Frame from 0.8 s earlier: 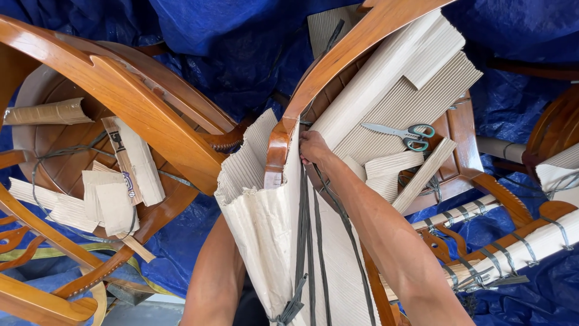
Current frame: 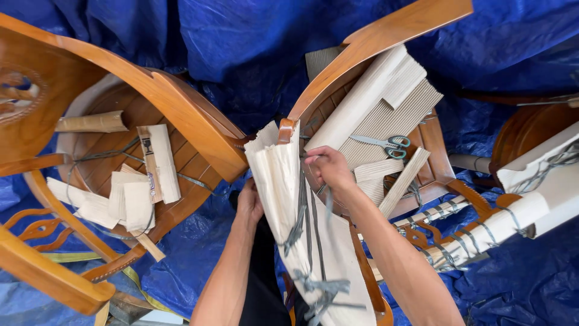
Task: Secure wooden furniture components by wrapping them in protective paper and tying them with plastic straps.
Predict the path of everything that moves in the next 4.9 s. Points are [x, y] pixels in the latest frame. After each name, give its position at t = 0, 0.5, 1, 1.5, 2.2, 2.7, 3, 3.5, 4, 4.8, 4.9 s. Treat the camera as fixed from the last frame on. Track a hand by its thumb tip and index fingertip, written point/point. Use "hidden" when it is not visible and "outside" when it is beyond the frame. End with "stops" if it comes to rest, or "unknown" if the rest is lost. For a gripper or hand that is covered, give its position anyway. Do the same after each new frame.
gray plastic strap: [326, 195] [259, 204] [300, 211] [281, 206] [269, 213] [276, 202] [272, 188] [270, 187] [272, 186] [271, 182] [274, 181]
left hand: [258, 174]/[266, 171] [238, 198]/[245, 197] [254, 216]/[252, 208] [259, 220]/[260, 212] [267, 228]/[271, 217] [272, 221]/[276, 209] [258, 219]/[255, 209] [256, 195]/[266, 185] [265, 184]/[264, 186] [267, 165]/[276, 167] [264, 164]/[273, 168]
right hand: [315, 165]/[310, 155] [341, 185]/[329, 170] [320, 200]/[313, 199] [290, 200]/[281, 197] [273, 207]/[268, 200] [272, 197]/[275, 195] [271, 187]/[278, 199] [266, 202]/[269, 199] [288, 201]/[277, 195] [279, 205]/[285, 203] [288, 201]/[293, 198]

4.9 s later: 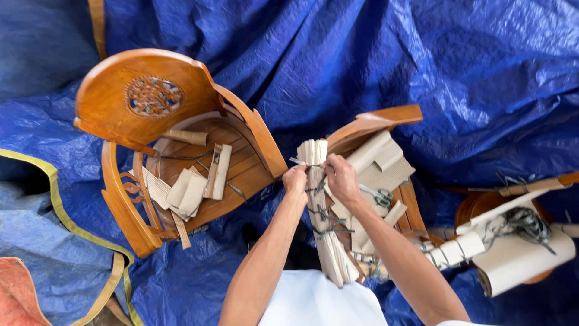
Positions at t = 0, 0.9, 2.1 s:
right hand: [324, 167]/[327, 166] [339, 173]/[337, 171] [330, 172]/[331, 169]

